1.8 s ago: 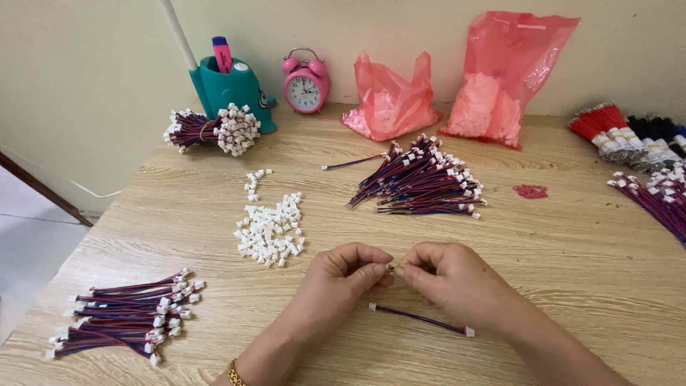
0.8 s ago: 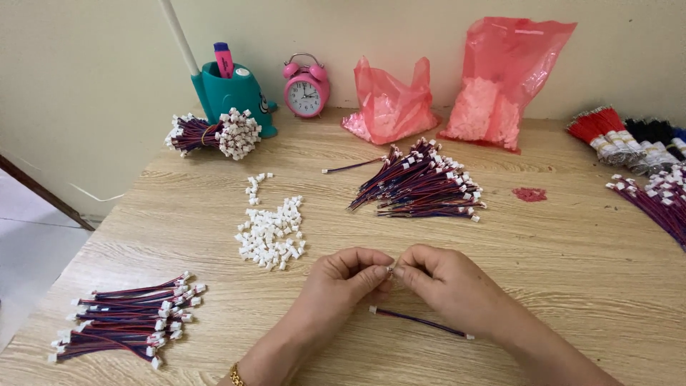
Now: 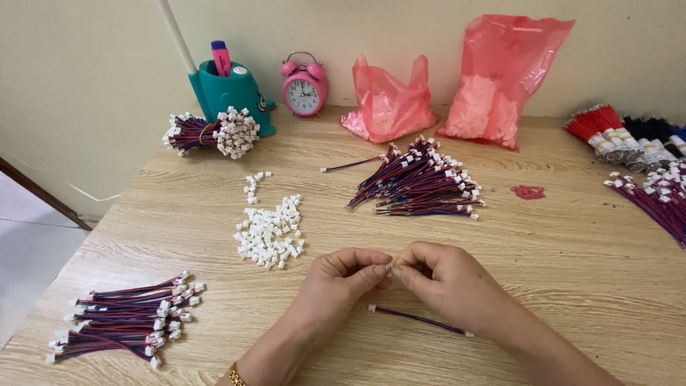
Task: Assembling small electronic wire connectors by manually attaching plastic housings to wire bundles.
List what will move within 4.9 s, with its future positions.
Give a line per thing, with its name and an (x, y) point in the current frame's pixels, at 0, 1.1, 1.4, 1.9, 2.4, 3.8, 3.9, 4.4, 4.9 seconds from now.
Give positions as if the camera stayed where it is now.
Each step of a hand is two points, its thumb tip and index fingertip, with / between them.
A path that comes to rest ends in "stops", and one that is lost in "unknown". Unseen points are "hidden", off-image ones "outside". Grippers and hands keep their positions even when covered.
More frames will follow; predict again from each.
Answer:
short red and blue wire bundle: (391, 268) (391, 269) (390, 266) (383, 251) (383, 256) stops
small white connector housing: (388, 267) (387, 270) (386, 267) (375, 250) (377, 254) stops
left hand: (386, 268)/(388, 262) (381, 270)/(388, 265) (383, 266)/(389, 262) (371, 252)/(374, 244) (373, 255)/(378, 247) (375, 259)/(379, 253) stops
right hand: (394, 273)/(395, 280) (395, 273)/(397, 285) (391, 269)/(394, 282) (387, 256)/(391, 252) (385, 257)/(391, 259) (393, 254)/(395, 266) (392, 256)/(395, 267) stops

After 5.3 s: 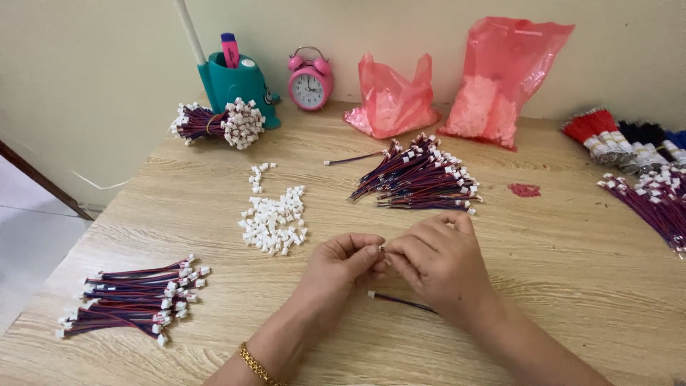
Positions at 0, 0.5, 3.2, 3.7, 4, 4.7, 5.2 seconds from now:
short red and blue wire bundle: (386, 250) (385, 251) (412, 298) stops
small white connector housing: (382, 248) (381, 250) (366, 301) stops
right hand: (385, 248)/(392, 253) (390, 257)/(384, 257) (459, 252)/(459, 235) (439, 245)/(435, 215) (429, 240)/(422, 245) (463, 216)/(462, 232) (468, 214)/(465, 231)

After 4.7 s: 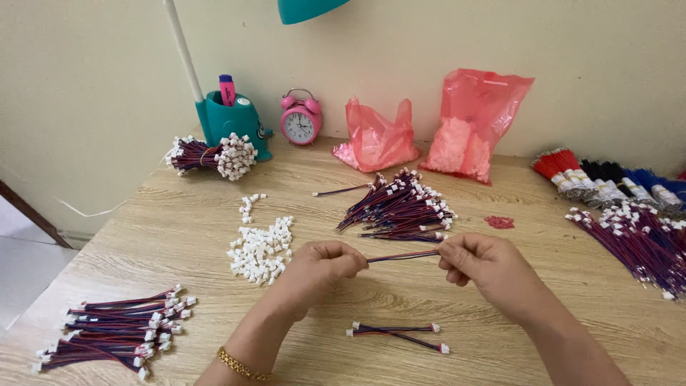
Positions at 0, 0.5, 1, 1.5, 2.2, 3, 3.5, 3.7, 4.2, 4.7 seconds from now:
short red and blue wire bundle: (403, 256) (403, 254) (403, 250) (392, 243) (365, 245) (372, 241) (388, 267) (391, 265) (393, 257) (380, 272)
left hand: (363, 265)/(367, 269) (364, 258)/(364, 265) (360, 246)/(359, 257) (346, 233)/(349, 251) (368, 246)/(369, 251) (401, 267)/(374, 297) (392, 274)/(388, 269) (391, 272)/(391, 272) (363, 264)/(365, 275) (366, 273)/(371, 283)
right hand: (442, 249)/(441, 263) (446, 247)/(444, 263) (450, 245)/(446, 265) (441, 242)/(436, 260) (407, 245)/(400, 261) (411, 244)/(407, 262) (394, 265)/(393, 275) (396, 267)/(394, 273) (426, 250)/(427, 263) (383, 274)/(379, 261)

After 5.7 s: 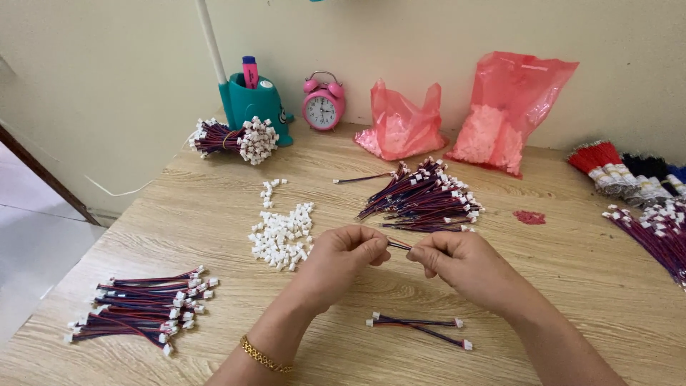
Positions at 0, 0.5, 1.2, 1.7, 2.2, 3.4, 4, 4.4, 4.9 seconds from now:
short red and blue wire bundle: (402, 246) (403, 245) (404, 245) (404, 247) (403, 249) (392, 233) stops
right hand: (415, 249)/(414, 263) (417, 247)/(414, 258) (419, 247)/(415, 259) (418, 249)/(414, 258) (417, 251)/(415, 260) (399, 235)/(397, 242) (403, 238)/(401, 243) stops

